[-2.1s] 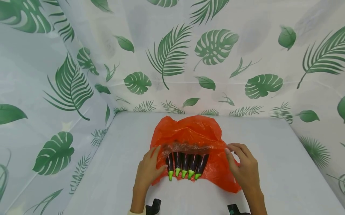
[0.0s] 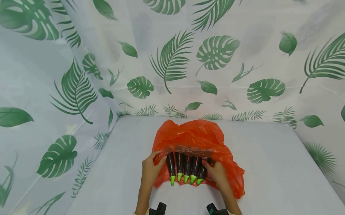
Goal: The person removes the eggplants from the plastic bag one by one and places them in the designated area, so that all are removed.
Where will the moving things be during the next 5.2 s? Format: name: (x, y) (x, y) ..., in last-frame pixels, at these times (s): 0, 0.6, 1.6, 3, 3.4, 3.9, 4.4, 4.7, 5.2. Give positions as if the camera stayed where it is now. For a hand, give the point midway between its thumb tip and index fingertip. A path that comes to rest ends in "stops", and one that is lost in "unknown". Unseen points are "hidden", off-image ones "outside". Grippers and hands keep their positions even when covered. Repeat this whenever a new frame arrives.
dark purple eggplant with green stem: (203, 170) (203, 171) (206, 172) (204, 187) (205, 185) (237, 161) (253, 158) (250, 159) (247, 160)
right hand: (211, 161) (212, 159) (213, 161) (208, 177) (209, 176) (244, 151) (260, 150) (258, 153) (254, 154)

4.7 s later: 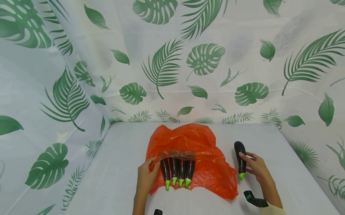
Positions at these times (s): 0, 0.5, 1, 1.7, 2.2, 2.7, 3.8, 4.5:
right hand: (248, 152) (245, 154) (244, 153) (243, 154) (243, 153) (243, 154) (245, 141) (199, 188)

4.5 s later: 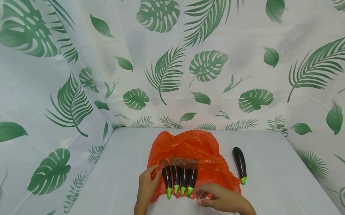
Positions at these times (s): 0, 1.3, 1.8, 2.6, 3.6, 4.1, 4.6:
dark purple eggplant with green stem: (192, 179) (192, 179) (191, 180) (191, 180) (192, 181) (194, 185) (192, 189)
right hand: (201, 197) (200, 175) (197, 173) (196, 172) (198, 172) (201, 176) (199, 183)

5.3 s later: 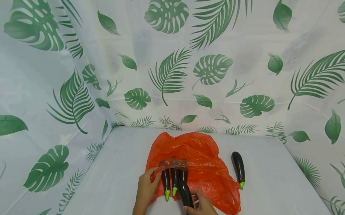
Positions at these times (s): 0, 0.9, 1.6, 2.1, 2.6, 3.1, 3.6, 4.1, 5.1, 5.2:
dark purple eggplant with green stem: (187, 200) (194, 195) (236, 172) (255, 169) (257, 174) (254, 173) (251, 172) (250, 171) stops
right hand: (192, 199) (200, 191) (242, 165) (262, 165) (264, 169) (260, 171) (258, 169) stops

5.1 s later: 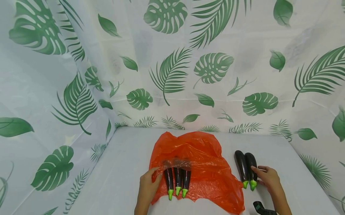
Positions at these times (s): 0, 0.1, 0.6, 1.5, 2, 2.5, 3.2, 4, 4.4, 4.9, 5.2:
right hand: (261, 167) (261, 167) (261, 167) (253, 147) (212, 179) (197, 183) (199, 177) (196, 175) (195, 174) (192, 175) (189, 176)

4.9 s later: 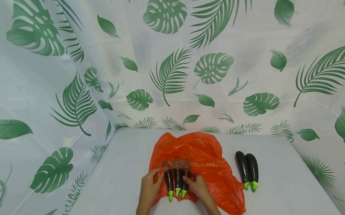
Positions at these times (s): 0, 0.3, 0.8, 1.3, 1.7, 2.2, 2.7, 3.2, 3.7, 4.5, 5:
dark purple eggplant with green stem: (185, 181) (185, 181) (185, 181) (187, 182) (187, 183) (188, 182) (188, 188) (190, 194) (190, 199) (186, 202) (191, 195)
right hand: (192, 176) (190, 177) (190, 178) (192, 176) (193, 178) (194, 178) (193, 187) (197, 192) (197, 199) (196, 206) (198, 191)

